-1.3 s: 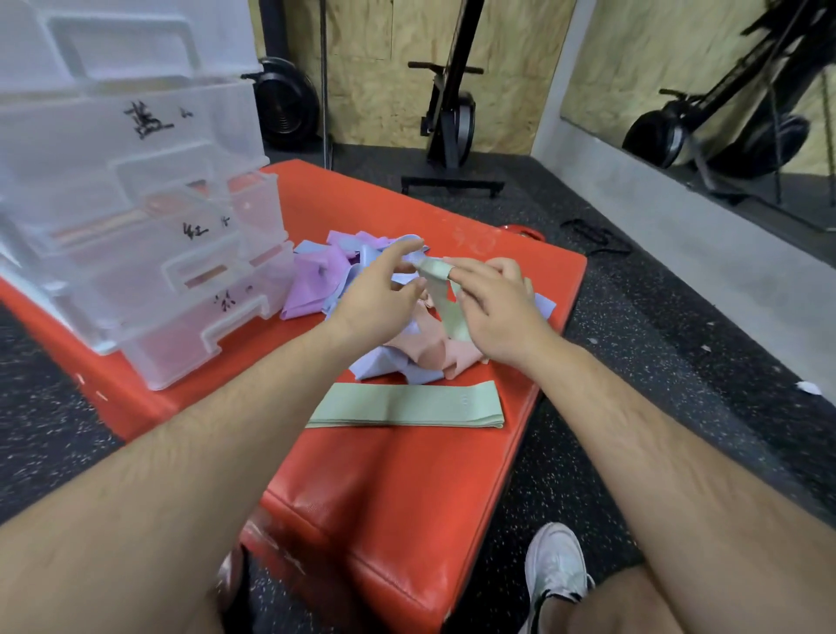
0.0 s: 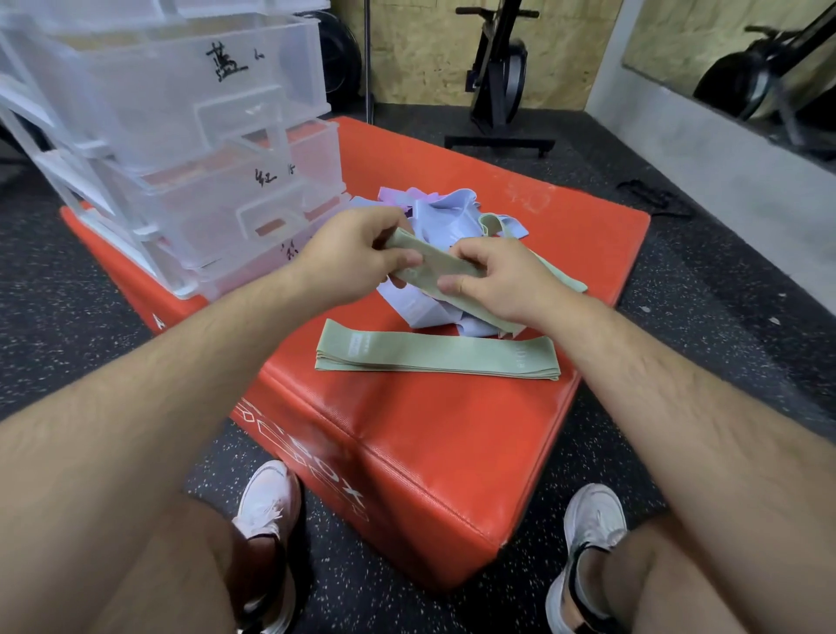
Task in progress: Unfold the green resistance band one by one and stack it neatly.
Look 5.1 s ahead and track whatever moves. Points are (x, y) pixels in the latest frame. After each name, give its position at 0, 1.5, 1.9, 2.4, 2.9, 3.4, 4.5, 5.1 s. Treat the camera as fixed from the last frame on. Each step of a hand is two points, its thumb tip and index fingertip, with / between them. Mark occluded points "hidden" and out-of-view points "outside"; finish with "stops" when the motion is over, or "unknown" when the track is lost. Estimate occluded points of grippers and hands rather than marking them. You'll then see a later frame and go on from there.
green resistance band: (444, 275) (427, 285) (420, 288) (414, 289) (409, 296) (434, 342) (440, 350) (441, 349)
blue resistance band: hidden (523, 265) (549, 288) stops
left hand: (416, 255)/(403, 255) (355, 257)/(350, 258) (360, 259)/(351, 260) (352, 263)/(344, 262) (346, 275)/(338, 272) (339, 328)/(333, 324) (370, 328)/(367, 332) (477, 264)/(478, 244)
right hand: (444, 280)/(458, 284) (538, 247)/(550, 264) (539, 278)/(524, 249) (516, 291)/(507, 292) (515, 288)/(507, 289) (555, 337)/(532, 328) (521, 343)/(517, 338) (499, 265)/(488, 258)

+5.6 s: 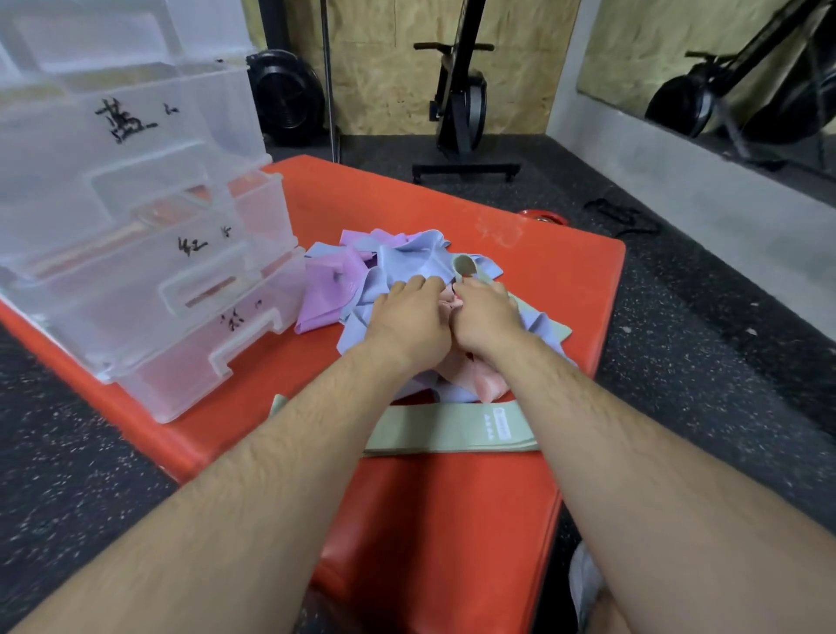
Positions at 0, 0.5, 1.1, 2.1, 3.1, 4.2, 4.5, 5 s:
green resistance band: (481, 278) (459, 306) (403, 341) (383, 336) (410, 416) (406, 422) stops
left hand: (440, 310)/(438, 297) (470, 299)/(444, 275) (367, 348)/(388, 331) (279, 341)/(278, 338) (303, 420)/(272, 393) (370, 392)/(367, 379) (360, 347)/(381, 349) (357, 328)/(358, 333)
right hand: (451, 311)/(444, 310) (478, 301)/(446, 272) (409, 360)/(407, 346) (497, 342)/(513, 342) (529, 424)/(517, 399) (432, 392)/(423, 384) (409, 339)/(399, 337) (401, 323)/(379, 311)

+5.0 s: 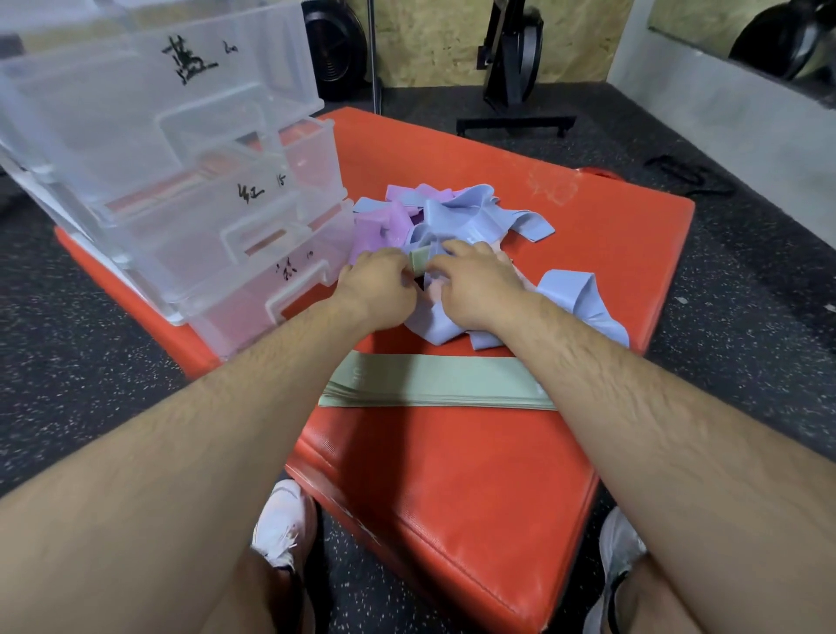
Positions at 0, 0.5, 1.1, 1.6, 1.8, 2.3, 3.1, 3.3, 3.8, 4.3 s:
green resistance band: (421, 259) (429, 231) (458, 158) (484, 168) (514, 184) (530, 290) (483, 325) (471, 333) (453, 366) (453, 372)
left hand: (404, 282)/(405, 288) (405, 236)/(433, 229) (433, 196)/(438, 167) (477, 224)/(461, 182) (504, 211)/(491, 135) (505, 234)/(479, 235) (368, 288)/(353, 299) (358, 310)/(344, 314) (349, 346)/(335, 343) (346, 358)/(325, 347)
right hand: (448, 280)/(425, 268) (448, 263)/(435, 229) (459, 166)/(462, 182) (522, 137)/(523, 124) (540, 118)/(529, 121) (500, 243)/(515, 249) (599, 354)/(603, 339) (609, 345)/(599, 329) (575, 369)/(570, 353) (568, 378)/(566, 358)

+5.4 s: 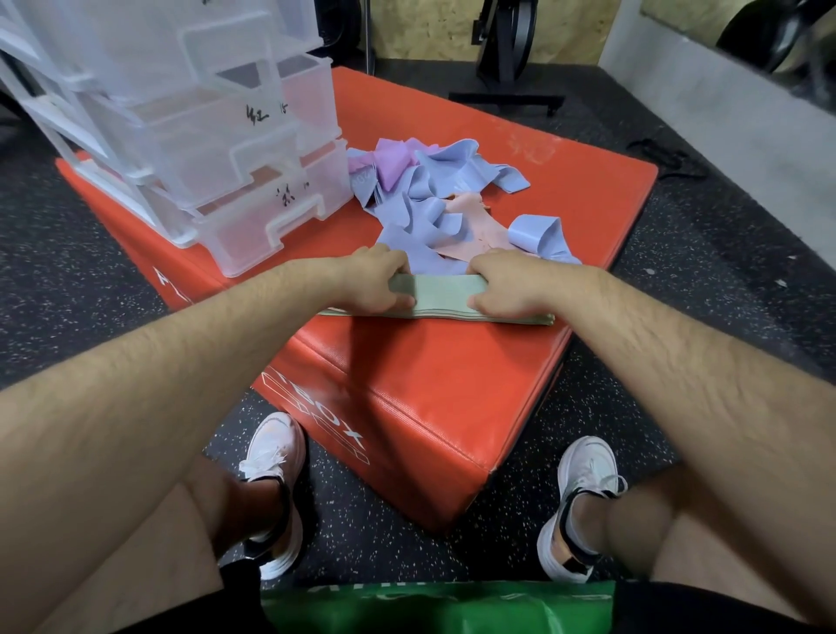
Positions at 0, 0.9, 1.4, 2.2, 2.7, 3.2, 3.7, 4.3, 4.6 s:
stack of green resistance bands: (438, 295) (449, 308) (426, 260) (438, 215) (470, 221) (442, 214) (446, 229) (415, 264) (417, 311)
left hand: (410, 303)/(402, 282) (439, 313)/(416, 302) (428, 217)/(416, 221) (428, 172)/(451, 138) (437, 195)/(447, 166) (427, 171)/(467, 154) (472, 236)/(471, 183) (433, 286)/(431, 249) (417, 334)/(416, 289)
right hand: (470, 300)/(471, 281) (479, 313)/(478, 297) (443, 237)/(462, 225) (471, 159)/(452, 183) (472, 144)/(452, 167) (459, 153)/(431, 172) (448, 180)/(439, 191) (442, 269)/(443, 175) (436, 324)/(438, 282)

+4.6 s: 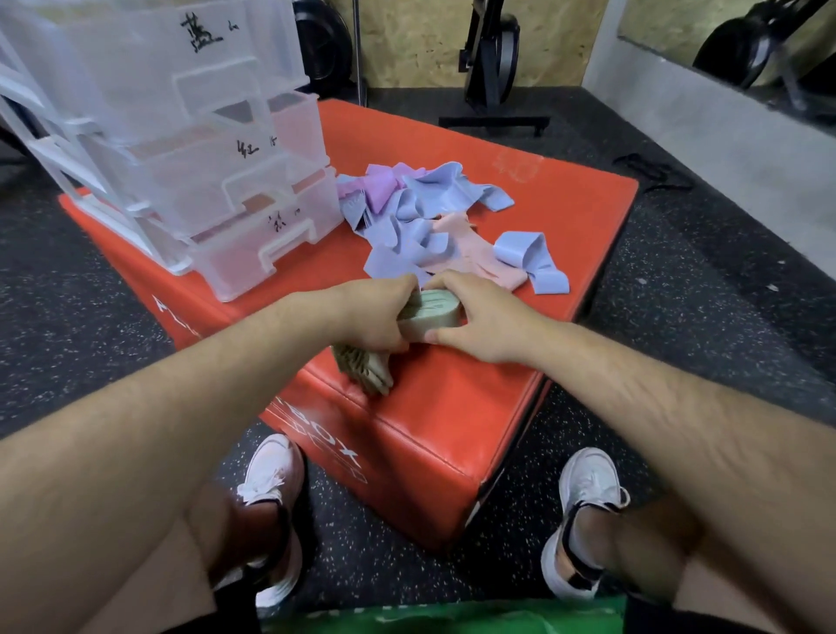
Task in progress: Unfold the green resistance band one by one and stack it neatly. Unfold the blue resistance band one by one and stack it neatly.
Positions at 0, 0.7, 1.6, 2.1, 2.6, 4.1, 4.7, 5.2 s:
stack of green resistance bands: (405, 327) (391, 320) (270, 265) (280, 259) (339, 253) stops
blue resistance band: (392, 259) (392, 259) (392, 259) (392, 259) (403, 267) (464, 162) (437, 160) (439, 204)
left hand: (406, 349)/(405, 305) (375, 349)/(374, 312) (277, 283)/(275, 268) (284, 281)/(287, 266) (402, 278)/(394, 262) (450, 153)/(454, 164) (421, 98)/(429, 112) (413, 176)/(418, 167)
right hand: (425, 339)/(425, 298) (426, 336)/(437, 295) (317, 262)/(314, 251) (325, 271)/(320, 255) (414, 284)/(410, 264) (474, 189)/(468, 171) (443, 213)/(449, 177) (459, 164)/(460, 182)

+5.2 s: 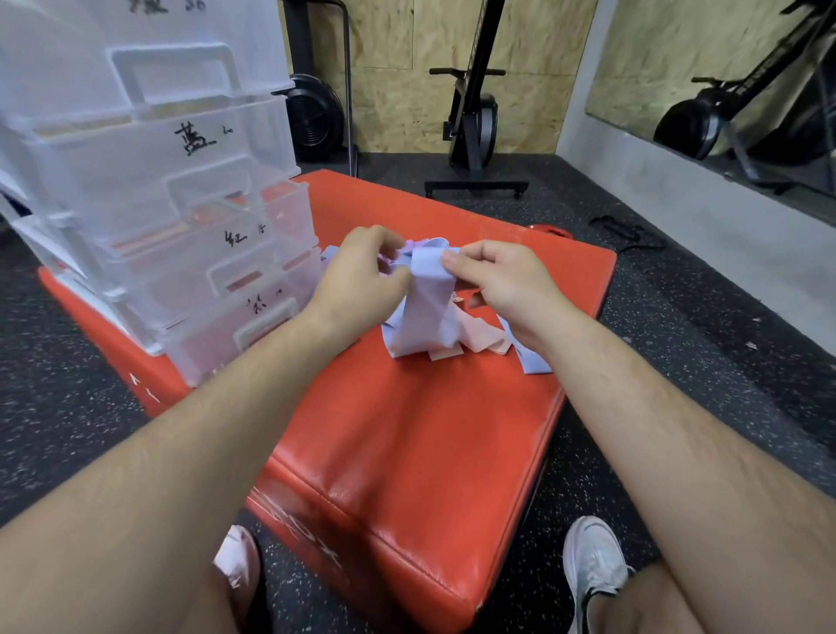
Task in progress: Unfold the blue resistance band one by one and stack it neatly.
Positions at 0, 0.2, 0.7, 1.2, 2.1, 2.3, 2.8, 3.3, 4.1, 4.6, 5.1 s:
blue resistance band: (528, 353) (528, 353) (528, 353) (528, 353) (528, 353) (528, 353) (528, 353) (528, 353) (529, 316) (517, 354) (469, 362)
blue resistance band: (426, 298) (429, 294) (419, 292) (432, 323) (422, 398) (418, 417) (422, 412) (431, 412) (443, 415) stops
left hand: (400, 268)/(405, 258) (426, 263)/(438, 242) (426, 223)/(403, 248) (420, 278)/(406, 280) (319, 361)/(303, 369) (313, 386)/(300, 399) (318, 408)/(312, 395) (345, 400)/(346, 405) (525, 361)/(520, 355) (485, 320)/(486, 328) (430, 331)/(427, 341)
right hand: (445, 257)/(447, 272) (451, 234)/(444, 242) (435, 232)/(433, 231) (417, 290)/(422, 296) (506, 417)/(499, 398) (524, 424)/(517, 408) (526, 416)/(525, 413) (524, 407)/(525, 406) (553, 343)/(549, 351) (511, 321)/(502, 312) (473, 361)/(490, 354)

